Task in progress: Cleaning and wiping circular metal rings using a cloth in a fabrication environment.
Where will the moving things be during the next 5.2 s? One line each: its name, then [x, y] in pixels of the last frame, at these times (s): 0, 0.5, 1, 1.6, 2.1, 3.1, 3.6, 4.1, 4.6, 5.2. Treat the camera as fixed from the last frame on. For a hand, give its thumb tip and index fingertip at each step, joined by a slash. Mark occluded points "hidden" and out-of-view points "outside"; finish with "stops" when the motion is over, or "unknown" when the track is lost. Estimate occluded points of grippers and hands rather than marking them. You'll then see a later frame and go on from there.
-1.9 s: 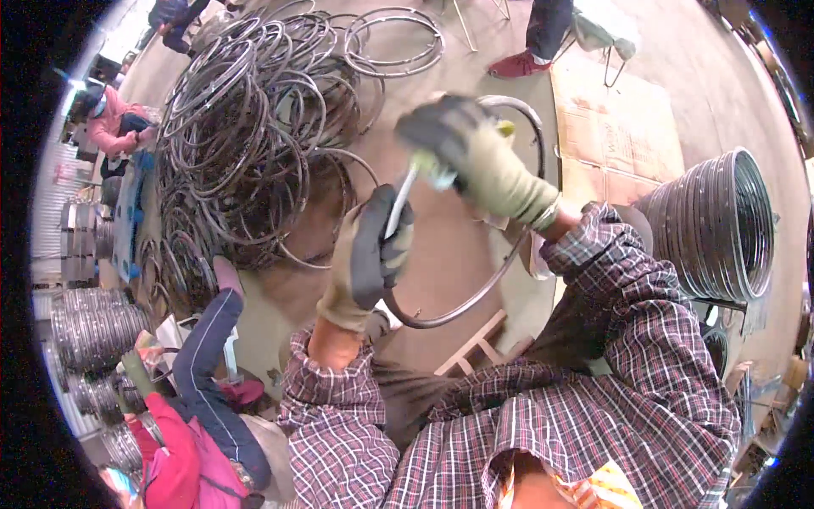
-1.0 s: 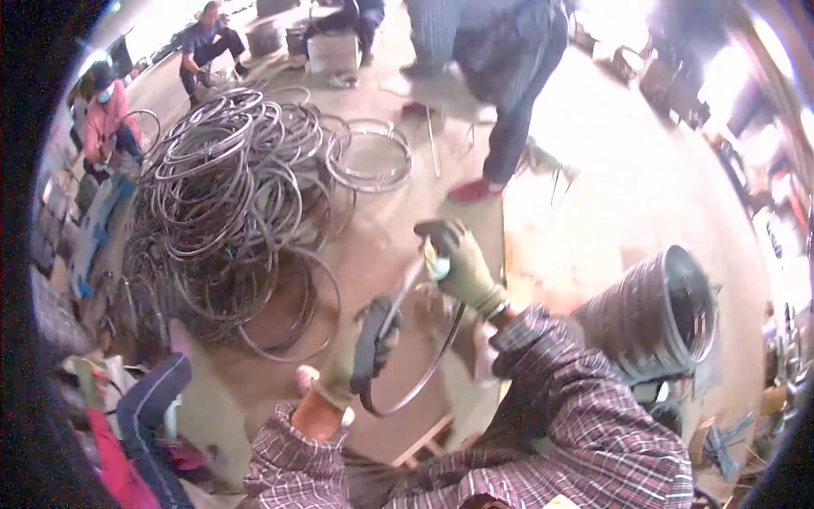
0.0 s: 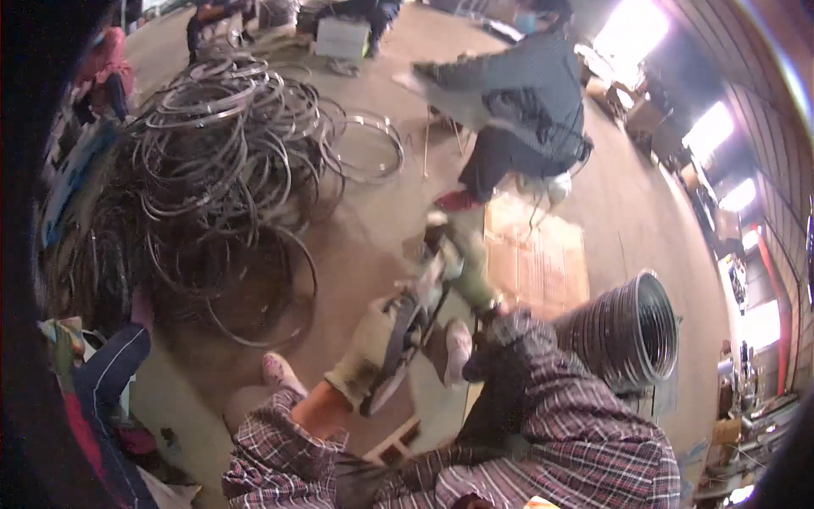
silver metal ring: [407, 324] [415, 306] [424, 295] [421, 300] [416, 302] [405, 297] [421, 307] [419, 302] [425, 294] [409, 305]
stained multicolored cloth: [441, 249] [467, 231] [476, 237] [410, 273] [447, 233] [394, 296] [454, 241] [454, 244] [469, 235] [448, 245]
left hand: [406, 298]/[416, 316] [385, 311]/[397, 324] [387, 314]/[384, 336] [380, 295]/[388, 306] [365, 292]/[376, 313] [379, 288]/[387, 302] [382, 297]/[391, 320] [385, 303]/[387, 327] [378, 302]/[389, 328] [376, 282]/[376, 312]
right hand: [440, 253]/[439, 233] [456, 235]/[454, 220] [466, 223]/[469, 212] [402, 274]/[394, 259] [434, 243]/[434, 227] [410, 277]/[393, 252] [449, 247]/[453, 224] [446, 242]/[451, 228] [465, 229]/[473, 216] [448, 238]/[451, 215]

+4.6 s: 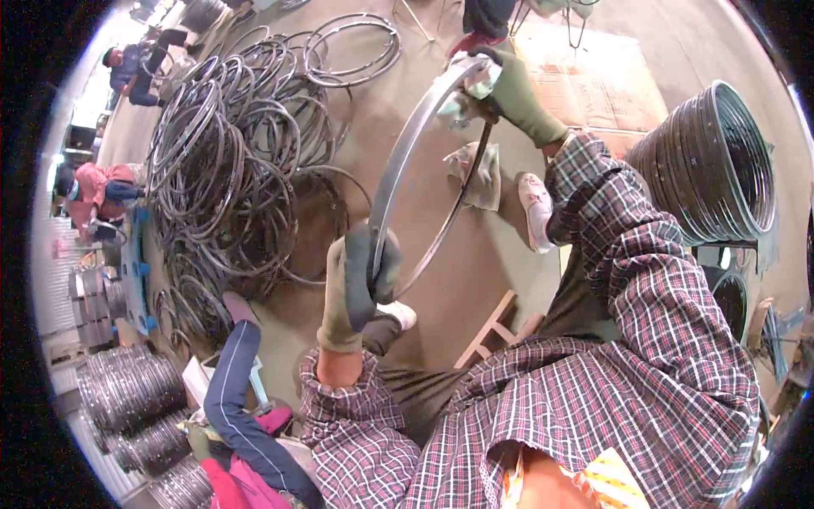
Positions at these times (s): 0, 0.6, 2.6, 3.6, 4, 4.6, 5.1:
silver metal ring: [430, 181] [419, 200] [418, 206] [403, 200] [417, 187] [416, 194] [426, 170]
stained multicolored cloth: [471, 87] [448, 110] [409, 200] [444, 101] [464, 86] [433, 132] [483, 60]
left hand: [356, 226]/[390, 242] [357, 200]/[377, 227] [362, 220]/[392, 239] [353, 207]/[379, 225] [353, 209]/[381, 226] [360, 213]/[386, 234] [319, 209]/[370, 193]
right hand: [461, 83]/[466, 65] [444, 102]/[433, 76] [398, 185]/[383, 171] [445, 118]/[431, 89] [456, 104]/[446, 83] [441, 114]/[426, 91] [478, 60]/[482, 57]

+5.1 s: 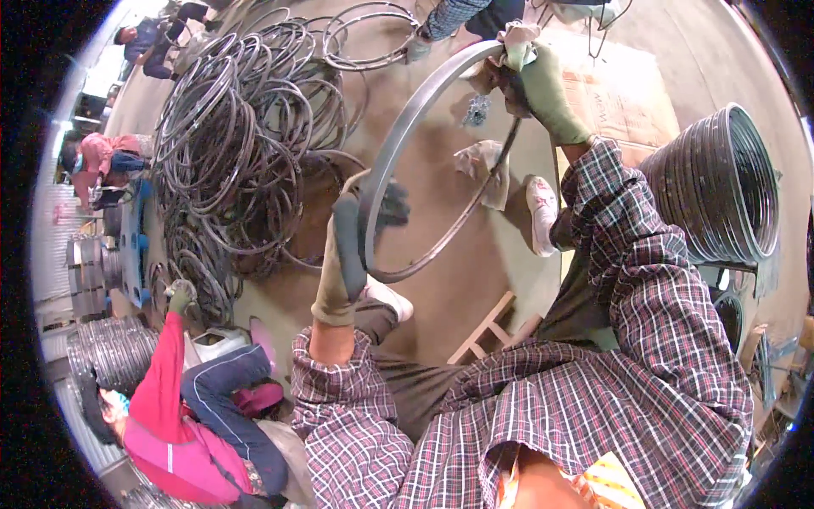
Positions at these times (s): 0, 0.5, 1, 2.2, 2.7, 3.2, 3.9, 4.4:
silver metal ring: [441, 163] [434, 187] [440, 190] [443, 195] [435, 191] [445, 205] [439, 201] [439, 188]
stained multicolored cloth: [506, 61] [435, 157] [452, 92] [494, 89] [429, 195] [460, 142] [454, 147] [467, 97]
left hand: [333, 191]/[385, 180] [372, 181]/[402, 190] [367, 200]/[396, 219] [368, 215]/[396, 250] [374, 197]/[394, 199] [391, 209]/[412, 240] [409, 212]/[420, 246] [381, 196]/[400, 217]
right hand: [501, 60]/[505, 58] [415, 159]/[394, 152] [455, 112]/[450, 91] [480, 103]/[469, 77] [427, 199]/[400, 187] [457, 135]/[442, 117] [434, 145]/[412, 136] [469, 89]/[459, 64]

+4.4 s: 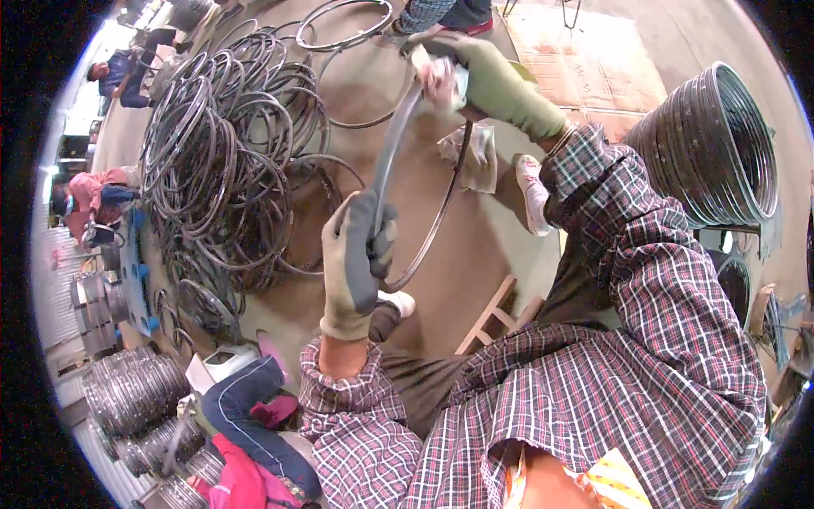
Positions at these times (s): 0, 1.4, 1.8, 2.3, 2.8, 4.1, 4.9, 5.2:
silver metal ring: [420, 178] [375, 180] [371, 193] [364, 177] [394, 157] [460, 154] [468, 153] [461, 148]
stained multicolored cloth: [440, 81] [479, 30] [406, 145] [386, 130] [401, 176] [545, 39] [528, 34] [513, 32]
left hand: [359, 195]/[382, 213] [337, 178]/[357, 186] [329, 155]/[357, 142] [325, 180]/[343, 164] [377, 158]/[395, 152] [397, 258]/[380, 212] [404, 411]/[415, 417] [371, 195]/[358, 166]
right hand: [441, 73]/[427, 49] [522, 25]/[495, 19] [417, 145]/[403, 139] [423, 119]/[402, 108] [401, 192]/[396, 163] [531, 29]/outside [526, 16]/[515, 0] [500, 25]/[495, 1]

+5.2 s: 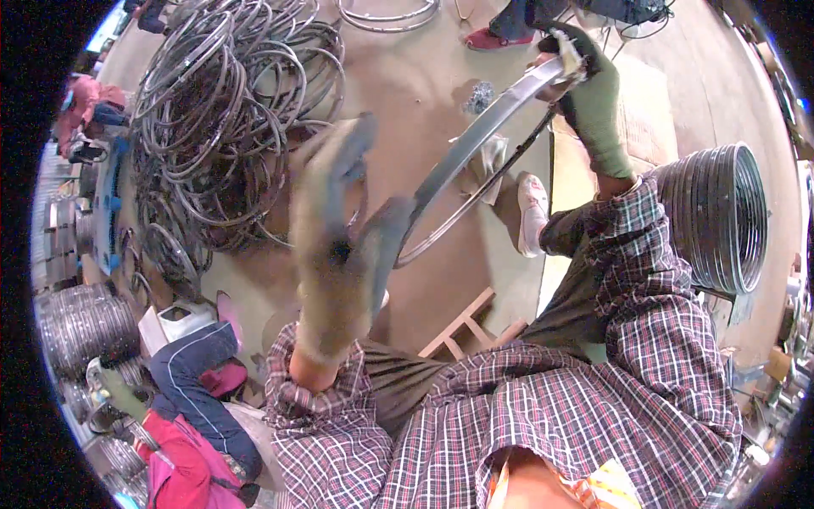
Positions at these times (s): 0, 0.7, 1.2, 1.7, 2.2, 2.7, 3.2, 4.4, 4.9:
silver metal ring: [477, 163] [455, 178] [459, 190] [425, 200] [445, 187] [455, 185] [442, 149] [468, 179] [446, 181]
stained multicolored cloth: [560, 64] [435, 142] [511, 92] [483, 124] [483, 88] [429, 152] [517, 61] [524, 72] [488, 96]
left hand: [397, 197]/[389, 161] [383, 189]/[403, 218] [371, 194]/[401, 216] [369, 196]/[387, 224] [376, 200]/[394, 227] [383, 198]/[400, 234] [340, 187]/[363, 174] [392, 225]/[400, 218] [376, 207]/[388, 234]
right hand: [550, 54]/[551, 29] [428, 146]/[406, 101] [509, 126]/[501, 66] [464, 140]/[443, 80] [466, 106]/[464, 67] [446, 124]/[440, 88] [491, 62]/[505, 41] [511, 85]/[506, 69] [468, 119]/[466, 79]

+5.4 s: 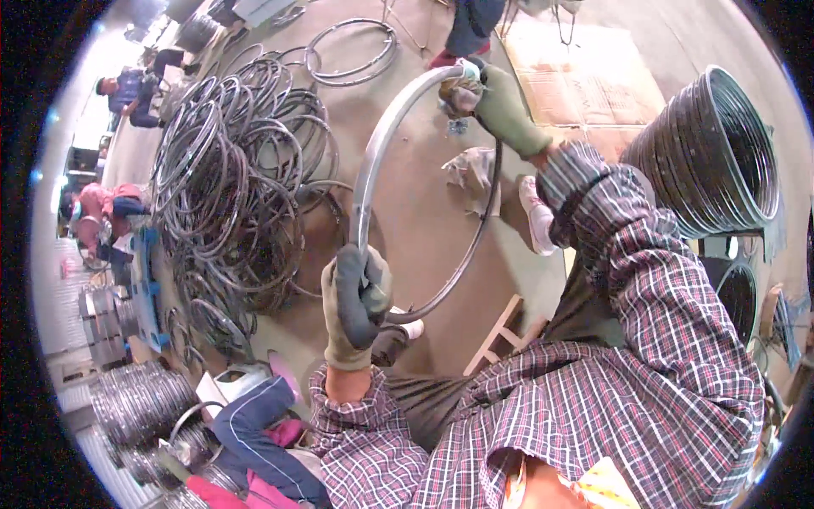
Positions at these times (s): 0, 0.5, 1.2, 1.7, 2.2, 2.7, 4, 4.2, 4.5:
silver metal ring: [429, 193] [432, 200] [438, 206] [435, 223] [428, 229] [426, 227] [438, 243] [422, 231] [425, 235]
stained multicolored cloth: [462, 89] [460, 91] [398, 204] [419, 158] [414, 162] [437, 119] [395, 144] [431, 76] [372, 100]
left hand: [353, 249]/[374, 278] [322, 244]/[356, 273] [379, 234]/[399, 246] [360, 241]/[381, 251] [370, 229]/[393, 238] [353, 238]/[375, 250] [294, 245]/[312, 233] [291, 249]/[290, 229] [288, 227]/[281, 205]
right hand: [451, 98]/[447, 77] [456, 85]/[458, 67] [403, 213]/[384, 205] [422, 168]/[406, 149] [418, 168]/[398, 131] [436, 123]/[424, 95] [413, 123]/[340, 84] [443, 99]/[422, 34] [369, 107]/[338, 59]

